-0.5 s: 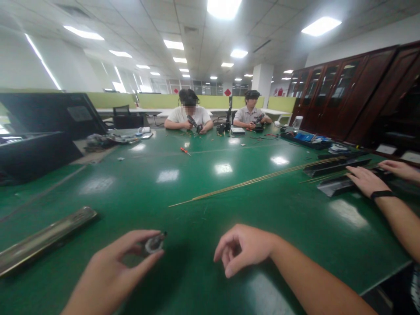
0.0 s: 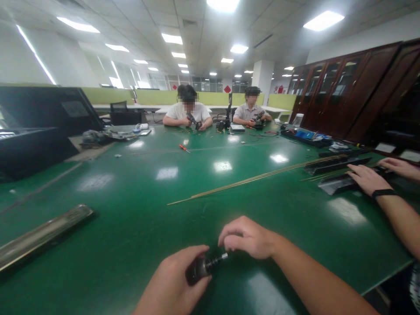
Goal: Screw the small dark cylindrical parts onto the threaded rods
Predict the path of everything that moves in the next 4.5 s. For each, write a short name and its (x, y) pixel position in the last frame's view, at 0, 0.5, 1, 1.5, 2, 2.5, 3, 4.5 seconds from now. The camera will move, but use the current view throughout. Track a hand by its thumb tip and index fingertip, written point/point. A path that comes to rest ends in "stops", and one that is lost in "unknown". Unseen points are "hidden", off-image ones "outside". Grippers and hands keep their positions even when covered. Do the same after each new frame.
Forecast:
dark cylinder with silver band and threaded rod: (203, 266) (202, 275) (202, 272) (202, 271) (201, 273) (202, 274) (200, 272) (196, 270)
left hand: (205, 273)/(212, 255) (210, 285)/(217, 269) (211, 281)/(217, 266) (211, 278)/(217, 264) (210, 279)/(215, 265) (210, 281)/(215, 264) (208, 279)/(213, 263) (203, 275)/(208, 261)
right hand: (222, 244)/(221, 249) (223, 261)/(218, 270) (219, 274)/(218, 273) (222, 271)/(221, 271) (221, 276)/(221, 272) (220, 274)/(223, 274) (222, 270)/(224, 271) (225, 267)/(227, 264)

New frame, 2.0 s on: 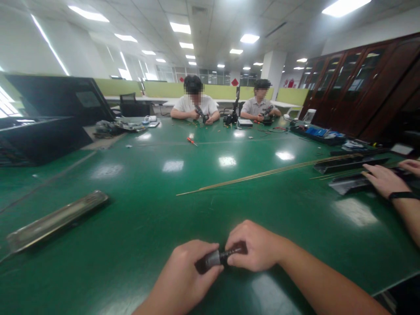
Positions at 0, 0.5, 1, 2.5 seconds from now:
right hand: (229, 264)/(228, 261) (228, 263)/(230, 263) (230, 259)/(231, 260) (233, 257)/(235, 254)

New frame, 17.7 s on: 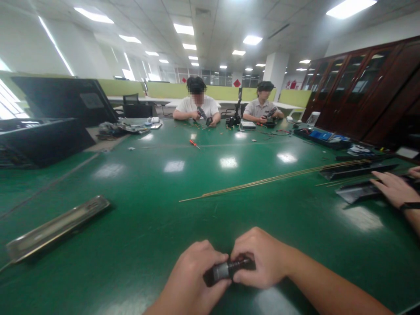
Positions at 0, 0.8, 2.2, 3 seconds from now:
dark cylinder with silver band and threaded rod: (220, 272) (219, 264) (215, 261) (213, 257)
small dark cylindrical part: (239, 264) (237, 258) (239, 253) (238, 250)
left hand: (224, 279)/(229, 271) (221, 273)/(229, 254) (218, 268)/(225, 254) (217, 264)/(222, 250)
right hand: (236, 281)/(234, 270) (233, 269)/(232, 266) (235, 263)/(235, 261) (237, 259)/(238, 256)

